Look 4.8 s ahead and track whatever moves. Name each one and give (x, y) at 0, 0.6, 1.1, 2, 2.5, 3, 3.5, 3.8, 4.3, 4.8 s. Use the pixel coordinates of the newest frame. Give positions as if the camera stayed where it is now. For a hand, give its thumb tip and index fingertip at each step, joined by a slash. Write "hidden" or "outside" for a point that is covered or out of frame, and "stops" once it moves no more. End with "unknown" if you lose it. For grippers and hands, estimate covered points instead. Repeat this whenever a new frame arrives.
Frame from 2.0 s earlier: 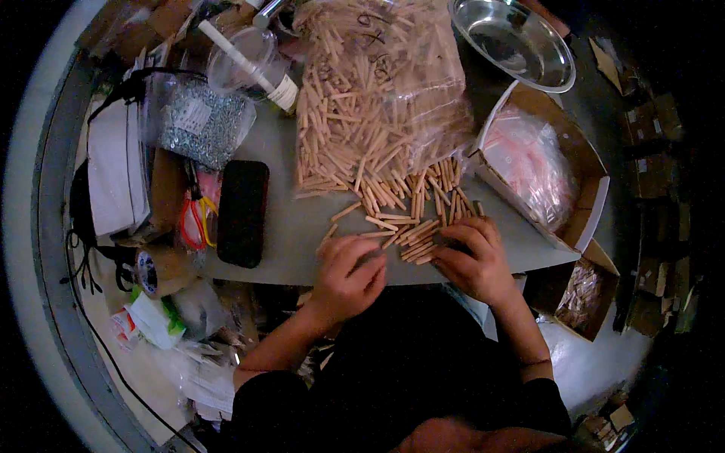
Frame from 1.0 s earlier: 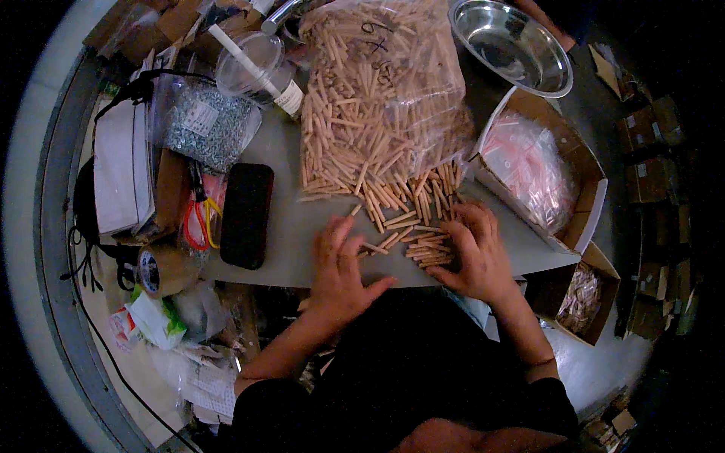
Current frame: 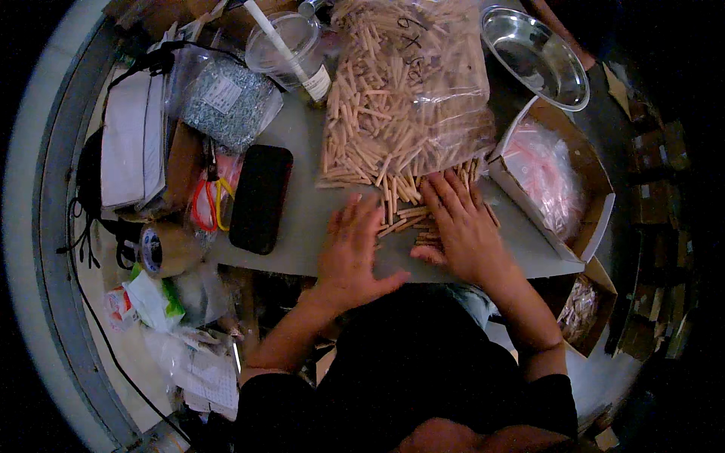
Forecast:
loose pile of wooden dowels: (408, 207) (425, 209) (439, 209) (458, 212) (443, 211) stops
small clear zip bag: hidden hidden hidden hidden hidden hidden (548, 189) (574, 195) (496, 299) (484, 293)
left hand: (403, 278)/(375, 205) (418, 270)/(389, 205) (415, 286)/(405, 215) (444, 279)/(442, 208) (406, 261)/(361, 189) (400, 259)/(358, 204) (402, 277)/(394, 253) (444, 285)/(446, 268) (483, 311)/(489, 292) (470, 300)/(475, 289)
right hand: (413, 250)/(429, 182) (440, 258)/(475, 196) (451, 275)/(500, 214) (479, 272)/(514, 236) (566, 208)/(581, 186) (557, 201)/(561, 191) (554, 203)/(559, 198) (578, 194)/(580, 188) (507, 285)/(509, 288) (492, 293)/(496, 296)

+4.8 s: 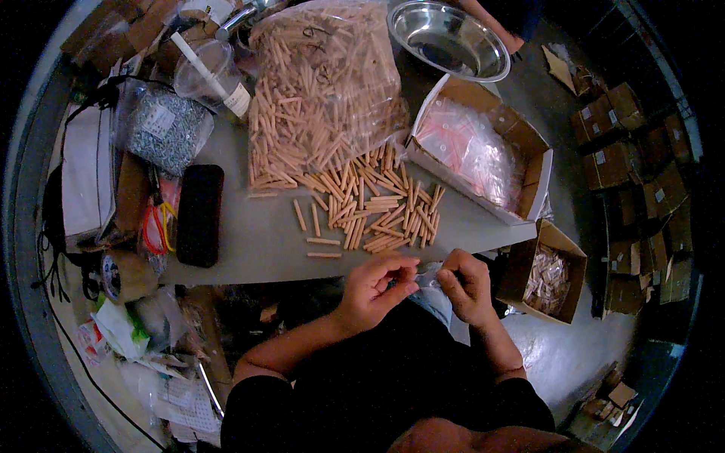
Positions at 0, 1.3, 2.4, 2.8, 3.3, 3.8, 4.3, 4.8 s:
small clear zip bag: (427, 275) (422, 281) (430, 282) (453, 278) (475, 289) (568, 277) hidden hidden
small clear zip bag: hidden hidden hidden hidden hidden hidden (498, 147) (403, 242)
small bunch of wooden dowels: (426, 230) (431, 239) (432, 280) hidden hidden hidden hidden hidden
left hand: (413, 284)/(415, 272) (438, 296)/(433, 293) (436, 290)/(441, 287) (463, 295)/(459, 267) (468, 290)/(469, 284) (480, 186)/(484, 177) (493, 145)/(494, 141) (399, 234)/(393, 234)
right hand: (437, 274)/(442, 277) (444, 240)/(433, 231) (447, 293)/(436, 276) (463, 292)/(469, 285) (468, 294)/(481, 285) (557, 282)/(561, 289) (533, 274)/(540, 278) (432, 236)/(423, 218)

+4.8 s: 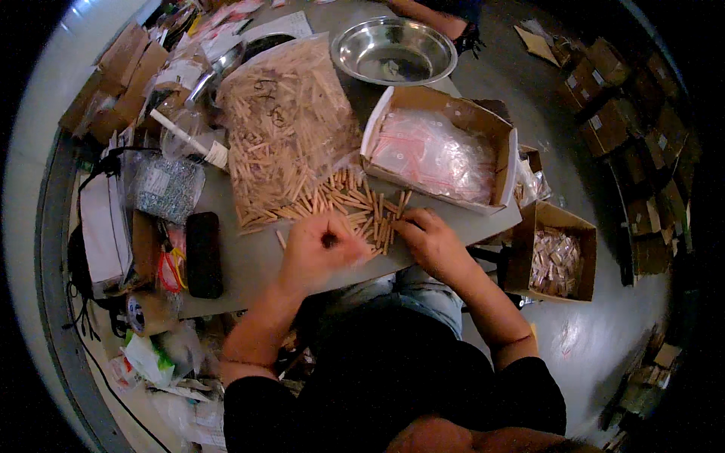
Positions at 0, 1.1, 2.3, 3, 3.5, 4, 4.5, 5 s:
small clear zip bag: (365, 251) (411, 302) (415, 300) (420, 292) (441, 281) (469, 268) (566, 261) hidden
small bunch of wooden dowels: hidden (401, 248) (413, 252) (418, 277) hidden hidden hidden hidden
left hand: (358, 245)/(355, 246) (424, 285)/(428, 286) (429, 284)/(430, 286) (433, 301)/(440, 279) (432, 288)/(430, 276) (453, 260)/(449, 252) (429, 158)/(427, 155) (434, 129)/(430, 124)
right hand: (412, 242)/(398, 226) (419, 249)/(399, 234) (428, 255)/(404, 241) (434, 300)/(410, 289) (446, 294)/(450, 285) (482, 280)/(491, 278) (554, 271)/(560, 277) (511, 264)/(519, 262)

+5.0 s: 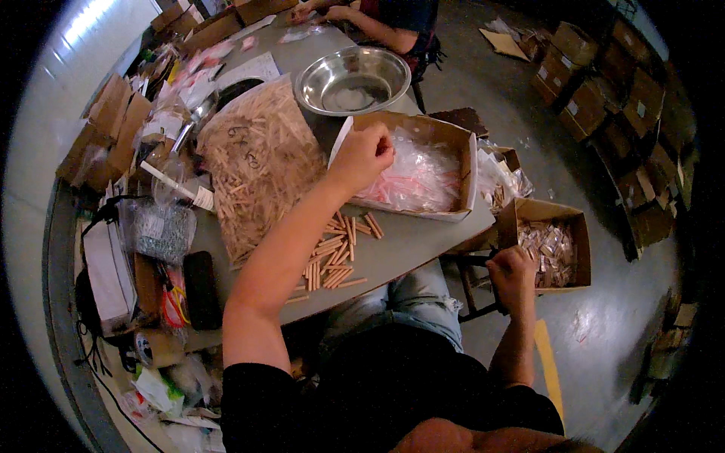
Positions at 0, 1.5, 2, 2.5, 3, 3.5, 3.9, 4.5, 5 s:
small clear zip bag: (393, 154) (373, 321) (371, 324) (379, 305) (412, 298) (559, 244) hidden hidden hidden
small clear zip bag: hidden hidden hidden hidden hidden hidden (391, 161) (318, 224) (358, 332)
small bunch of wooden dowels: (338, 279) (349, 288) hidden hidden hidden hidden hidden hidden hidden
left hand: (393, 149)/(389, 145) (381, 326)/(384, 323) (386, 314)/(390, 311) (389, 313)/(383, 293) (402, 299)/(399, 295) (396, 174)/(397, 172) (389, 162)/(387, 156) (320, 226)/(316, 231) (364, 345)/(365, 333)
right hand: (493, 264)/(500, 260) (367, 282)/(351, 278) (380, 311)/(362, 308) (395, 313)/(389, 305) (417, 306)/(420, 299) (558, 255)/(565, 255) (502, 259)/(507, 254) (408, 244)/(402, 236) (359, 272)/(345, 264)

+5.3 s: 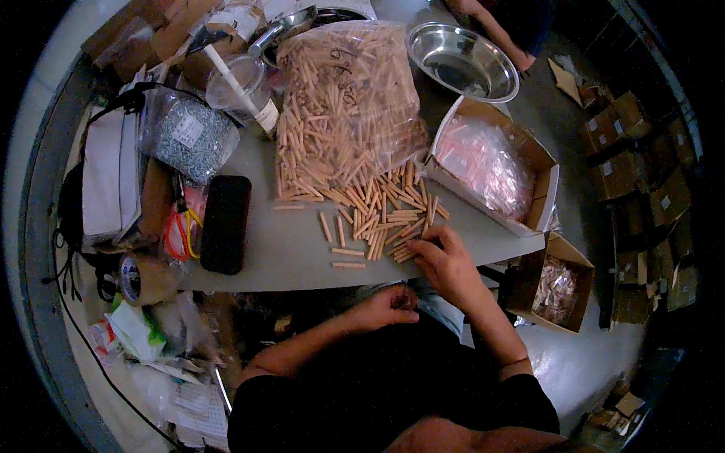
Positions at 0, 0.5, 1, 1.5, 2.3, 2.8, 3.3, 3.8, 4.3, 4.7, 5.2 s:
small clear zip bag: (404, 302) (406, 302) (409, 300) (421, 301) (485, 287) (575, 291) hidden hidden hidden hidden hidden
small clear zip bag: hidden hidden hidden hidden hidden hidden (459, 135) (386, 271) (401, 300) (411, 304) (426, 299)
small bunch of wooden dowels: (403, 253) (404, 259) (411, 281) hidden hidden hidden hidden hidden hidden hidden hidden
left hand: (416, 321)/(414, 308) (411, 299)/(417, 297) (420, 295)/(420, 296) (431, 322)/(440, 300) (476, 279)/(475, 270) (452, 130)/(448, 124) (456, 129)/(456, 124) (389, 254)/(392, 250) (418, 321)/(410, 313) (423, 323)/(420, 312) (440, 315)/(434, 308)
right hand: (423, 258)/(414, 246) (425, 263)/(414, 251) (425, 282)/(414, 274) (434, 311)/(425, 300) (487, 296)/(495, 291) (567, 299)/(568, 304) (489, 267)/(494, 261) (448, 230)/(435, 212) (464, 235)/(467, 222) (453, 230)/(452, 213) (469, 239)/(466, 225)

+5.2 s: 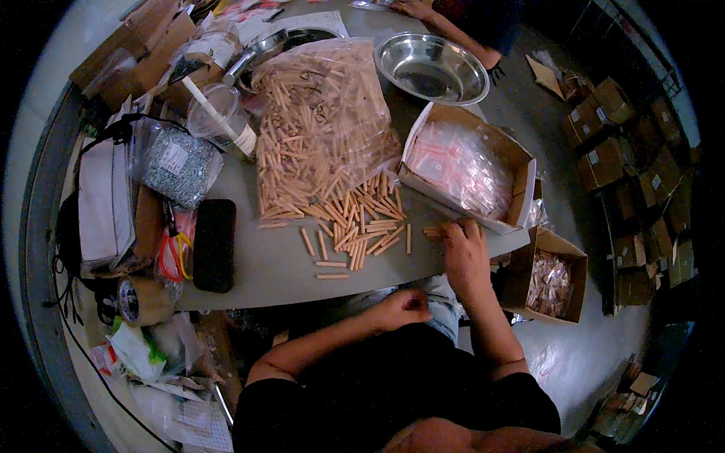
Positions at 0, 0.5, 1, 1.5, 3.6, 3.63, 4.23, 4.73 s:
small clear zip bag: (415, 305) (424, 315) (451, 292) (472, 293) hidden hidden hidden hidden
small clear zip bag: hidden hidden hidden hidden (327, 293) (328, 294) (369, 314) (395, 304)
small bunch of wooden dowels: hidden hidden hidden hidden (383, 245) (384, 246) (387, 260) (395, 287)
left hand: (430, 319)/(425, 312) (438, 316)/(437, 308) (443, 296)/(444, 281) (467, 283)/(465, 279) (325, 273)/(329, 270) (328, 278)/(333, 275) (372, 320)/(366, 325) (408, 314)/(406, 309)
right hand: (451, 241)/(447, 228) (436, 299)/(426, 294) (456, 301)/(457, 295) (471, 296)/(483, 289) (403, 245)/(395, 233) (402, 248)/(395, 235) (403, 261)/(391, 249) (411, 285)/(392, 279)

